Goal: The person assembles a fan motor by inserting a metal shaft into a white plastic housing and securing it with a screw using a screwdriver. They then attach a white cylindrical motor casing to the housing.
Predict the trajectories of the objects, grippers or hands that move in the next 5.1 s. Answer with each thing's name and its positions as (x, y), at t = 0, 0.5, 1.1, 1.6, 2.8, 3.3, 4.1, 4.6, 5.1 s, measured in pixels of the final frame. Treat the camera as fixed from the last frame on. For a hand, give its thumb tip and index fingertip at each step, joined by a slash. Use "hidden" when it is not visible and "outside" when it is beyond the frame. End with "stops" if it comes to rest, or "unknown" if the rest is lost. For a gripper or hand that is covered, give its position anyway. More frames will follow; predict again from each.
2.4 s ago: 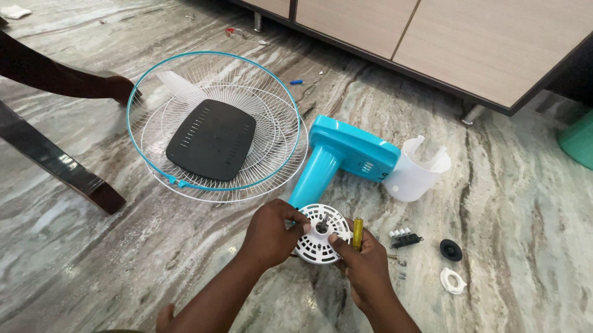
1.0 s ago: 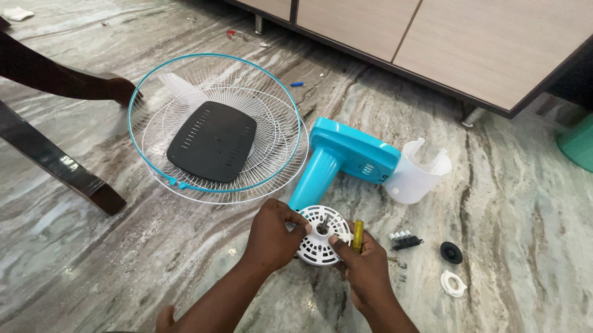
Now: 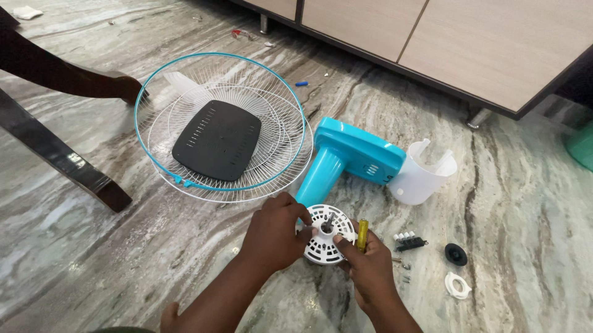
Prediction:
yellow-handled screwdriver: (362, 236) (360, 236) (361, 236) (361, 236) (360, 236) (360, 235) (363, 234) (431, 264) hidden
left hand: (311, 234)/(305, 225) (306, 232)/(306, 225) (308, 234)/(305, 226) (308, 237)/(305, 226) (307, 230)/(307, 223) (307, 237)/(304, 221) (324, 266)/(304, 205) (323, 267)/(306, 207) (325, 272)/(305, 206)
right hand: (338, 238)/(344, 224) (336, 239)/(342, 224) (337, 240)/(343, 224) (337, 239)/(344, 223) (336, 239)/(342, 223) (337, 238)/(344, 223) (340, 236)/(344, 225) (419, 266)/(426, 279) (424, 272)/(427, 271)

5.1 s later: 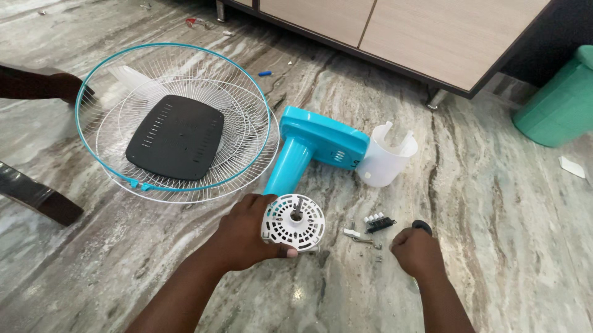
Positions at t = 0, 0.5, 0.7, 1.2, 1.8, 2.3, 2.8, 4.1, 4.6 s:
small metal screw: hidden hidden hidden hidden (312, 227) (293, 233) stops
left hand: (295, 260)/(273, 196) (296, 259)/(272, 195) (295, 260)/(273, 195) (295, 260)/(278, 199) (292, 263)/(281, 204) stops
right hand: (393, 248)/(396, 247) (380, 247)/(379, 241) (380, 246)/(378, 244) (379, 246)/(380, 245) (314, 235)/(315, 230) (299, 239)/(297, 232) stops

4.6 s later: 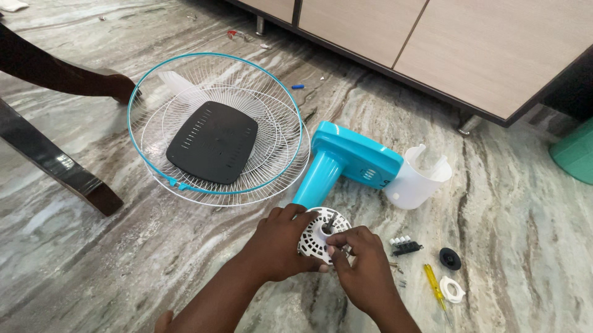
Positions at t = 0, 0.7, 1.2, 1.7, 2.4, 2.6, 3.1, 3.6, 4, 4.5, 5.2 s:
fan motor with round white slotted cover: (325, 235) (324, 232) (319, 219) (318, 219) (319, 219) (319, 216) (321, 219) (322, 226) stops
small metal screw: (328, 245) hidden hidden hidden hidden (320, 245) (333, 229) (328, 238) stops
left hand: (321, 274)/(315, 215) (315, 259)/(310, 207) (311, 243)/(302, 196) (312, 245)/(302, 194) (312, 246)/(299, 197) (312, 242)/(299, 194) (306, 244)/(308, 209) (303, 250)/(312, 217) (303, 253)/(311, 219) (304, 254)/(312, 220) (308, 269)/(315, 213)
right hand: (331, 251)/(330, 244) (323, 300)/(318, 284) (318, 277)/(318, 248) (308, 275)/(305, 268) (309, 272)/(307, 266) (324, 252)/(322, 245) (336, 234)/(336, 225) (334, 244)/(330, 234) (336, 247)/(328, 240) (333, 248)/(327, 242) (326, 251)/(322, 229)

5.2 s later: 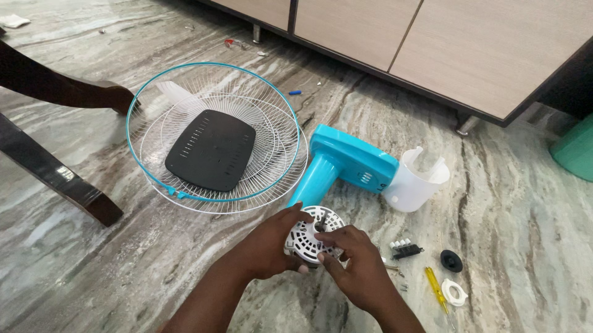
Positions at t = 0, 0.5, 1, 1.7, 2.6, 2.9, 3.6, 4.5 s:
right hand: (321, 257)/(317, 235) (321, 257)/(322, 243) (324, 250)/(326, 244) (323, 253)/(323, 244) (322, 252)/(322, 245) (323, 250)/(319, 243) (330, 257)/(317, 242) (318, 266)/(332, 237)

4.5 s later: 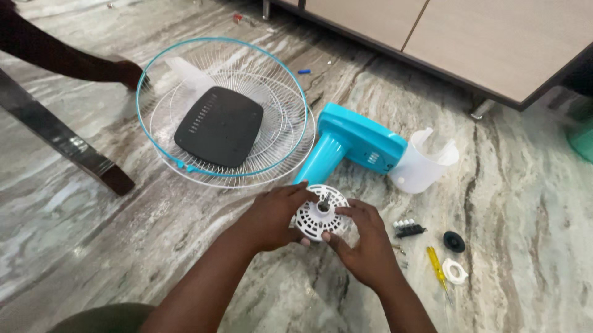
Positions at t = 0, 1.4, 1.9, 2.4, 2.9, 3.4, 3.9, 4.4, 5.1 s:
left hand: (307, 246)/(315, 200) (323, 237)/(325, 217) (327, 226)/(320, 219) (326, 223)/(321, 214) (323, 225)/(322, 220) (323, 224)/(319, 219) (323, 220)/(319, 218) (321, 224)/(320, 214) (317, 216)/(315, 207)

